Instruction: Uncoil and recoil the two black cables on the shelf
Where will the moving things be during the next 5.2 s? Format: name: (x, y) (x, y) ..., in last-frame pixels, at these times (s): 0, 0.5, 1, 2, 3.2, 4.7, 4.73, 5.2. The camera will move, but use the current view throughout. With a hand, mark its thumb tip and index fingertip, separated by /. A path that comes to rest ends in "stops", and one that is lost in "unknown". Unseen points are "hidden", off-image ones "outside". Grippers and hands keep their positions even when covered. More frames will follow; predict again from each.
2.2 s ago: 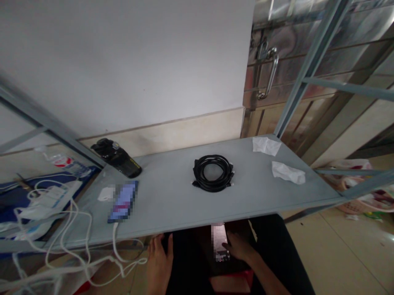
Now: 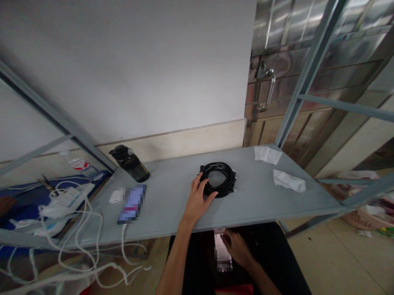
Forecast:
black cable: hidden hidden hidden (216, 171) (234, 151) (179, 195) (179, 194) (189, 209)
left hand: (215, 192)/(210, 180) (215, 192)/(211, 180) (215, 192)/(210, 180) (212, 192)/(207, 179) (204, 187)/(205, 186) (176, 183)/(181, 190) (172, 184)/(177, 189) (108, 194)/(119, 189)
right hand: (222, 235)/(220, 238) (222, 235)/(220, 238) (221, 235)/(221, 240) (208, 197)/(211, 187) (235, 138)/(240, 145) (188, 198)/(188, 199) (193, 194)/(193, 195) (366, 147)/(348, 153)

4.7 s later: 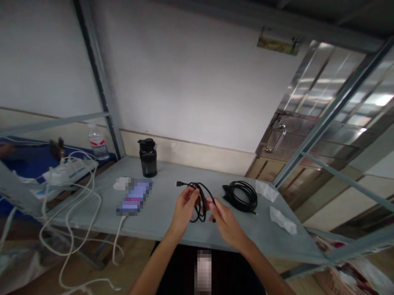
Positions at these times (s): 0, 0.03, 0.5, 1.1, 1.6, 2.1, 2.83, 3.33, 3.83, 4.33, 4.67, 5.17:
black cable: (198, 199) (199, 198) (214, 213) (202, 198) (186, 189) (188, 187) stops
black cable: hidden hidden hidden hidden hidden hidden (243, 189) (253, 182) (267, 169) (291, 147) (318, 135) (337, 130)
left hand: (201, 188)/(199, 195) (197, 187)/(196, 194) (139, 177)/(144, 176) (180, 191)/(179, 197) (176, 192)/(174, 187) (177, 192)/(173, 186) (185, 199)/(184, 191) (184, 199)/(182, 190) (185, 198)/(183, 191) (184, 198)/(182, 190) (199, 206)/(199, 197) (247, 217)/(248, 202)
right hand: (210, 204)/(203, 206) (215, 202)/(208, 203) (354, 205)/(341, 206) (232, 200)/(225, 197) (178, 206)/(176, 204) (184, 204)/(181, 203) (224, 196)/(227, 188) (251, 180)/(246, 186) unknown

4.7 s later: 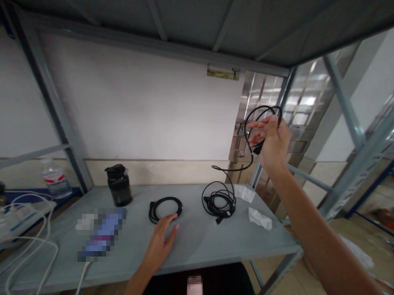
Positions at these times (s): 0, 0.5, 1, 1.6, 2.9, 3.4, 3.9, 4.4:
black cable: (251, 143) (267, 137) (259, 166) (201, 227) (164, 204) (167, 203) hidden hidden
black cable: hidden hidden hidden hidden (223, 196) (224, 195) (234, 186) (238, 178)
left hand: (177, 227)/(178, 216) (226, 225)/(226, 210) (238, 260)/(239, 240) (92, 217)/(100, 221) (160, 202)/(153, 206) (159, 209)/(153, 203) (157, 209)/(153, 205) (166, 216)/(164, 211)
right hand: (275, 113)/(263, 122) (319, 93)/(298, 108) (294, 123)/(274, 134) (290, 180)/(276, 183) (172, 219)/(169, 216) (213, 211)/(216, 208) (232, 184)/(232, 190) (249, 172)/(245, 176)

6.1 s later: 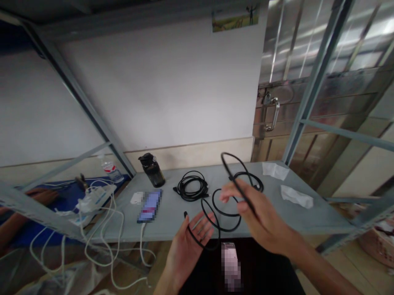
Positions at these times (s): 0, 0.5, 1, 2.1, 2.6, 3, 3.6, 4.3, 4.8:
black cable: (220, 211) (213, 223) (226, 230) (190, 186) hidden hidden hidden hidden hidden
black cable: (249, 182) (249, 182) (249, 182) (249, 182) (246, 182) (235, 192) (240, 190) (239, 203) (213, 219)
left hand: (194, 216)/(203, 213) (197, 215)/(204, 214) (213, 227)/(221, 226) (187, 182)/(181, 184) (208, 201)/(207, 193) (232, 195)/(235, 196) (194, 186)/(198, 186) (192, 200)/(198, 194) (203, 210)/(207, 205)
right hand: (233, 203)/(217, 200) (200, 258)/(200, 242) (210, 288)/(209, 263) (207, 194)/(206, 188) (240, 189)/(242, 190) (235, 199)/(236, 205) (306, 176)/(294, 181) unknown

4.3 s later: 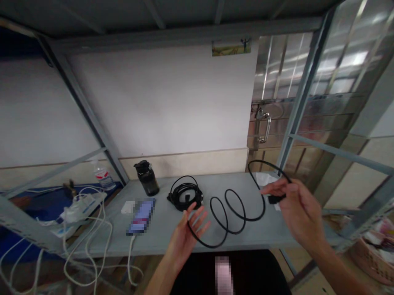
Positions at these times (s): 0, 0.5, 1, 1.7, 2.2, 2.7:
black cable: (233, 213) (207, 229) (182, 192) hidden hidden hidden
bundle of coiled black cables: hidden hidden hidden (200, 195) (226, 193) (226, 193)
left hand: (186, 209)/(193, 204) (198, 221)/(202, 216) (178, 189)/(180, 191) (187, 194)/(188, 192) (206, 181)/(208, 184) (179, 179)/(184, 177)

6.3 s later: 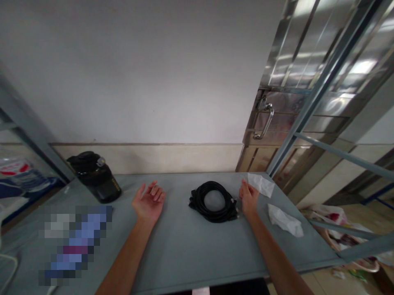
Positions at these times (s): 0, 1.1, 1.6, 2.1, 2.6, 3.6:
bundle of coiled black cables: (214, 202) (214, 202) (214, 202) (214, 202) (209, 201) (218, 195)
left hand: (146, 185)/(154, 183) (147, 184)/(154, 183) (146, 184)/(153, 183) (147, 184)/(153, 183) (148, 182)/(150, 190) (148, 183)/(148, 193)

